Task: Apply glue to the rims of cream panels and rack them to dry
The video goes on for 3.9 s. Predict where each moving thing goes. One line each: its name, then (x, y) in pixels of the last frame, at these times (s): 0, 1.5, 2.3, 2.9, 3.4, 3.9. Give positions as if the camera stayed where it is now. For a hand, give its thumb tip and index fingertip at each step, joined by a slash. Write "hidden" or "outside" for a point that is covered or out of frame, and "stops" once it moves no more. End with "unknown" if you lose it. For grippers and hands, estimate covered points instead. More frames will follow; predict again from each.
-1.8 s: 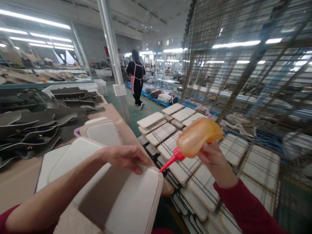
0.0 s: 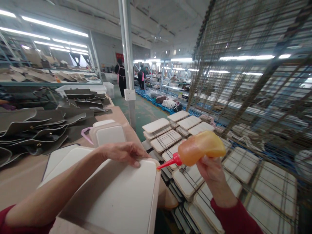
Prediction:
amber glue bottle with red nozzle: (199, 148) (192, 157) (192, 151) (192, 148) (186, 148) (183, 148)
cream rounded rectangular panel: (108, 194) (102, 183) (107, 181) (115, 179) (115, 182) (114, 184)
left hand: (141, 169)/(154, 167) (134, 155)/(147, 152) (129, 143)/(139, 136) (129, 142)/(134, 135) (128, 141)/(133, 134) (129, 139)/(134, 133)
right hand: (202, 154)/(201, 137) (196, 164)/(194, 147) unknown

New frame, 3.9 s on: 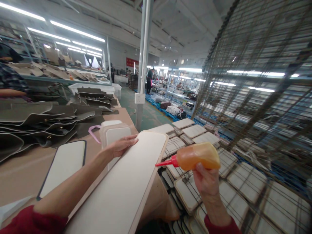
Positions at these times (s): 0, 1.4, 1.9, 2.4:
amber glue bottle with red nozzle: (196, 157) (194, 168) (194, 172) (193, 174)
cream rounded rectangular panel: (122, 185) (133, 176) (134, 170) (135, 163)
left hand: (140, 141)/(144, 136) (141, 133)/(145, 130) (140, 131)/(144, 128) (139, 128)/(142, 126)
right hand: (196, 161)/(203, 152) (195, 174)/(197, 165) (195, 177)/(196, 165) (194, 181)/(194, 166)

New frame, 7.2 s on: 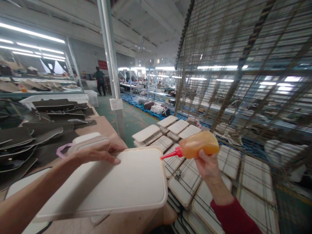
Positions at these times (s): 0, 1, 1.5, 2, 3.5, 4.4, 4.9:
amber glue bottle with red nozzle: (197, 146) (199, 156) (200, 160) (200, 161) (187, 158) (178, 159) (177, 162)
cream rounded rectangular panel: (110, 182) (101, 183) (101, 184) (101, 183) (121, 181) (120, 185) (121, 181)
left hand: (119, 161)/(126, 156) (113, 163)/(126, 159) (111, 164)/(124, 160) (110, 163)/(121, 155) (120, 161)/(128, 156) (120, 159)/(125, 156) (120, 157)/(125, 154)
right hand: (199, 149)/(203, 140) (202, 163)/(200, 145) (201, 167)/(199, 150) (200, 167)/(202, 154) (185, 160)/(193, 152) (178, 162)/(183, 154) (176, 166)/(178, 159)

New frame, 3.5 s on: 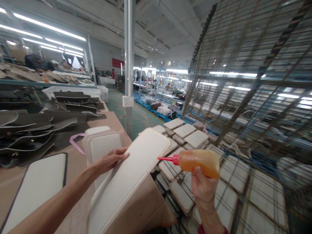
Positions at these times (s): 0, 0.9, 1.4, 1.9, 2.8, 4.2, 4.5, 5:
amber glue bottle with red nozzle: (197, 162) (189, 162) (187, 164) (186, 168) (182, 174) (173, 174) (193, 154) (210, 160)
cream rounded rectangular panel: (129, 175) (128, 179) (130, 175) (133, 167) (138, 155) (143, 163) (146, 170) (162, 180)
left hand: (131, 155)/(137, 152) (130, 154)/(134, 152) (131, 151)/(135, 150) (135, 148)/(137, 147) (137, 140)/(137, 140) (144, 150)/(148, 145) (147, 156)/(153, 150) (163, 166)/(167, 157)
right hand: (195, 164)/(204, 157) (188, 165)/(194, 158) (186, 168)/(188, 162) (185, 172)/(187, 166) (180, 179)/(185, 168) (174, 180)/(187, 167) (191, 157)/(206, 152) (206, 164)/(220, 158)

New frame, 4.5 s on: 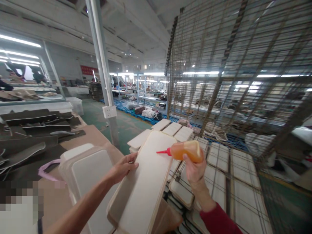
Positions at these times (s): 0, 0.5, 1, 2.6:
amber glue bottle with red nozzle: (185, 151) (199, 153) (224, 160) outside
cream rounded rectangular panel: (144, 181) (163, 186) (188, 183) (203, 160)
left hand: (143, 166)/(147, 157) (161, 171)/(163, 161) (180, 167)/(179, 158) (199, 152)/(195, 146)
right hand: (184, 155)/(195, 146) (198, 158)/(207, 149) (226, 166)/(233, 157) outside

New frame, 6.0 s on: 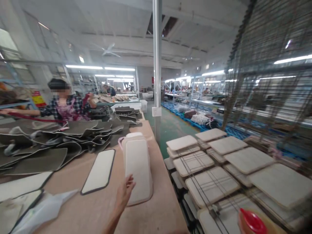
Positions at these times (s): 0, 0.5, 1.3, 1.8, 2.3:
amber glue bottle with red nozzle: hidden hidden (218, 196) (256, 195) (262, 211)
cream rounded rectangular panel: (138, 169) (137, 170) (141, 182) (126, 212) (125, 222)
left hand: (135, 180)/(134, 175) (130, 148)/(130, 141) (143, 160)/(146, 155) (162, 212)/(179, 215) outside

